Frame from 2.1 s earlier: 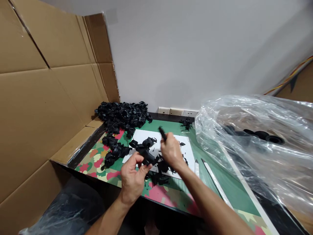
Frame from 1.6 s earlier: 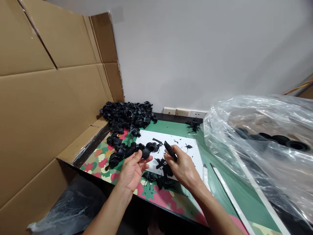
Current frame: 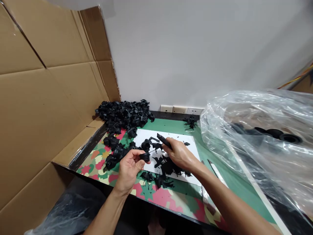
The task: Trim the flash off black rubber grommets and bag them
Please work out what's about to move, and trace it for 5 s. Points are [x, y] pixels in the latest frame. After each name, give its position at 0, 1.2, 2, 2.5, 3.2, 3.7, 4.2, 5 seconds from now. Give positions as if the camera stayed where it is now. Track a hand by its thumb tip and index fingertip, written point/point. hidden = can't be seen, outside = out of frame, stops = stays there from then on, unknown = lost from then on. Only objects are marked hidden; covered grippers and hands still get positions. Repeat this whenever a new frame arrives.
black-handled trimming tool: [164, 141] [166, 142] [155, 152] [152, 153] [144, 146] [166, 141] [149, 166] [189, 152]
black ribbed rubber grommet: [145, 157] [143, 156] [143, 153] [141, 158] [139, 158] [135, 161] [141, 164] [144, 163]
black molded rubber strip with flash: [117, 155] [117, 155] [117, 155] [117, 155] [115, 156] [131, 146] [137, 144] [137, 144]
left hand: [146, 158]/[143, 155] [144, 158]/[140, 155] [142, 150]/[138, 153] [142, 152]/[139, 152] [144, 157]/[138, 159] [133, 155]/[133, 156] [143, 158]/[141, 157] [150, 168]/[143, 158]
right hand: [164, 145]/[165, 150] [168, 149]/[166, 151] [146, 157]/[147, 151] [146, 157]/[145, 159] [144, 145]/[144, 149] [163, 143]/[164, 146] [150, 163]/[144, 165] [176, 152]/[178, 158]

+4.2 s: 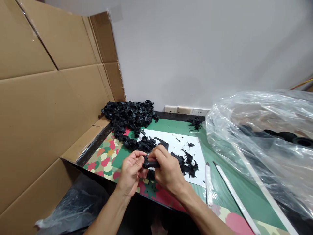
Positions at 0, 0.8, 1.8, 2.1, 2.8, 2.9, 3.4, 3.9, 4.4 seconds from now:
black-handled trimming tool: [152, 164] [193, 151] [168, 161] [168, 159] [181, 155] [170, 157] [167, 157] [171, 159] [176, 159]
black ribbed rubber grommet: [145, 161] [148, 160] [152, 161] [149, 161] [152, 161] [154, 162] [151, 162] [154, 161] [154, 162]
left hand: [147, 155]/[144, 155] [154, 165]/[147, 156] [155, 161]/[152, 152] [152, 157]/[149, 155] [155, 159]/[153, 155] [157, 162]/[154, 156] [156, 158]/[151, 158] [155, 160]/[151, 158] [156, 163]/[156, 157]
right hand: [153, 161]/[148, 163] [180, 151]/[182, 158] [156, 162]/[157, 168] [153, 158]/[153, 167] [169, 154]/[169, 164] [161, 158]/[162, 168] [157, 158]/[157, 169] [159, 157]/[160, 166] [162, 159]/[160, 165]

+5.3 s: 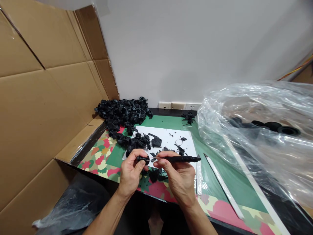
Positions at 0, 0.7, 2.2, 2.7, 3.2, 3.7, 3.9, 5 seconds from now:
black-handled trimming tool: [178, 159] [187, 157] [179, 159] [177, 161] [182, 163] [162, 156] [161, 157] [167, 156]
right hand: [159, 158]/[159, 157] [166, 154]/[164, 155] [161, 157]/[160, 158] [158, 160]/[158, 159] [165, 155]/[163, 158] [148, 159]/[149, 166] [148, 160]/[149, 166] [154, 159]/[150, 160]

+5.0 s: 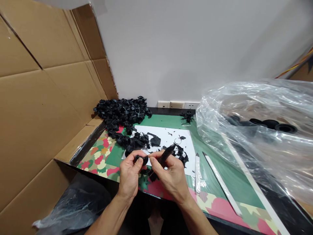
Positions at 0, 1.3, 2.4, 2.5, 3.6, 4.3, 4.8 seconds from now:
black-handled trimming tool: [165, 155] [157, 153] [156, 156] [155, 156] [157, 157] [156, 158] [159, 158]
right hand: [153, 158]/[148, 160] [157, 158]/[155, 160] [147, 160]/[146, 167] [148, 161]/[149, 168] [148, 163]/[148, 169] [153, 161]/[153, 164] [147, 162]/[145, 169]

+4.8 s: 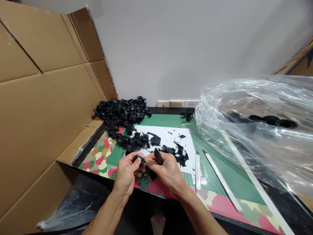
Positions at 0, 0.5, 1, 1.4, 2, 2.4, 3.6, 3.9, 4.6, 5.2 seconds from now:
black-handled trimming tool: [158, 157] [153, 156] [184, 141] [182, 156] [178, 166] [177, 166] [178, 162] [177, 164] [192, 161] [175, 161]
right hand: [147, 161]/[145, 168] [148, 163]/[152, 168] [175, 137]/[168, 142] [173, 154]/[164, 153] [157, 162]/[157, 160] [157, 162]/[156, 160] [158, 160]/[158, 158] [156, 161]/[156, 159] [169, 154]/[169, 153] [156, 159]/[155, 158]

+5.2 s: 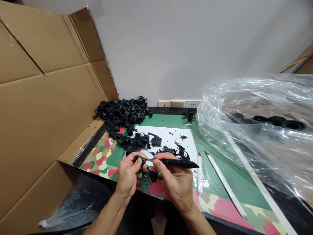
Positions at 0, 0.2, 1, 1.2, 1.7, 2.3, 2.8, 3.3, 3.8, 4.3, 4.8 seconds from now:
black-handled trimming tool: [176, 163] [176, 165] [187, 163] [181, 163] [179, 165] [175, 165] [183, 155] [155, 157] [152, 157] [176, 147] [158, 162]
black ribbed rubber grommet: [139, 161] [139, 161] [141, 162] [140, 162] [139, 161] [139, 162] [140, 162] [140, 163] [141, 164] [142, 165] [145, 165]
left hand: [144, 156]/[145, 158] [144, 157]/[144, 158] [145, 157]/[145, 159] [144, 158]/[145, 159] [143, 157]/[143, 158] [143, 158]/[144, 159] [145, 158]/[146, 160] [146, 159]/[146, 160] [146, 161]/[148, 163] [150, 162]/[149, 164] [152, 163]/[151, 166]
right hand: [156, 160]/[155, 160] [156, 162]/[156, 160] [165, 158]/[163, 158] [160, 160]/[159, 161] [159, 162]/[157, 163] [157, 162]/[155, 163] [167, 154]/[164, 158] [149, 162]/[148, 169] [153, 164]/[157, 170] [165, 151]/[165, 156] [155, 164]/[156, 172]

